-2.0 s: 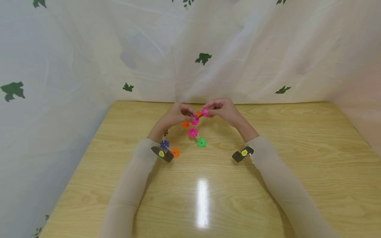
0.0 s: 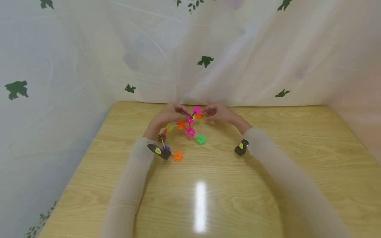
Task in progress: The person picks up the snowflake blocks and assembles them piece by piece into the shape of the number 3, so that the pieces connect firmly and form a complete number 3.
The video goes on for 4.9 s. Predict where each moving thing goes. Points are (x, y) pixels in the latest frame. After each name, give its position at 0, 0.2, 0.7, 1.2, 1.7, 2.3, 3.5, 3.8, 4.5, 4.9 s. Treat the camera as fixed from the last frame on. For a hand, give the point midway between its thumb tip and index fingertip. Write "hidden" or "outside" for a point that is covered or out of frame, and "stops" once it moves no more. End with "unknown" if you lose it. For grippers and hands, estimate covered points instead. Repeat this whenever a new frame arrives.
multicolored snowflake block assembly: (181, 124) (181, 124) (181, 125) (182, 125) (185, 125) (185, 125) (191, 129) (190, 129) (186, 133) (184, 132)
orange snowflake block: (199, 116) (199, 116) (200, 117) (202, 121) (205, 124) (209, 110) (210, 109) (210, 110) (205, 111) (204, 111)
left hand: (190, 117) (190, 117) (190, 117) (190, 117) (193, 117) (193, 118) (200, 119) (200, 117) (198, 113) (197, 112)
right hand: (204, 117) (202, 116) (200, 117) (203, 121) (205, 122) (210, 110) (212, 109) (211, 110) (206, 112) (205, 112)

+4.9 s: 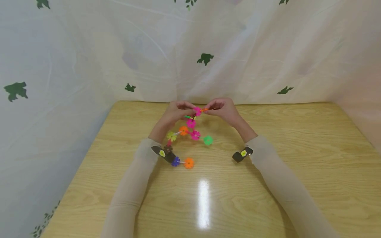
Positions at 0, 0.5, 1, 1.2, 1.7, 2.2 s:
pink snowflake block: (198, 112) (197, 112) (197, 113) (197, 113) (195, 113) (190, 110)
orange snowflake block: (204, 110) (203, 111) (203, 112) (202, 113) (201, 111) (196, 110)
left hand: (197, 111) (196, 112) (196, 112) (196, 112) (195, 111) (190, 110)

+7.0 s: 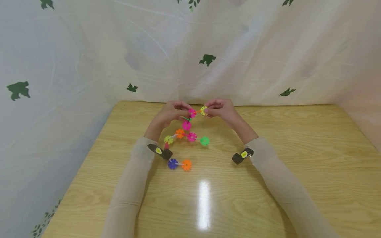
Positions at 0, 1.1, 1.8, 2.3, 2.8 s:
pink snowflake block: (192, 113) (195, 114) (192, 113) (187, 111) (185, 109)
orange snowflake block: (198, 112) (200, 113) (197, 111) (193, 109) (190, 107)
yellow snowflake block: (204, 111) (205, 112) (202, 110) (199, 107) (196, 105)
left hand: (192, 112) (194, 112) (191, 111) (187, 110) (184, 108)
right hand: (205, 109) (206, 109) (205, 109) (202, 115) (194, 117)

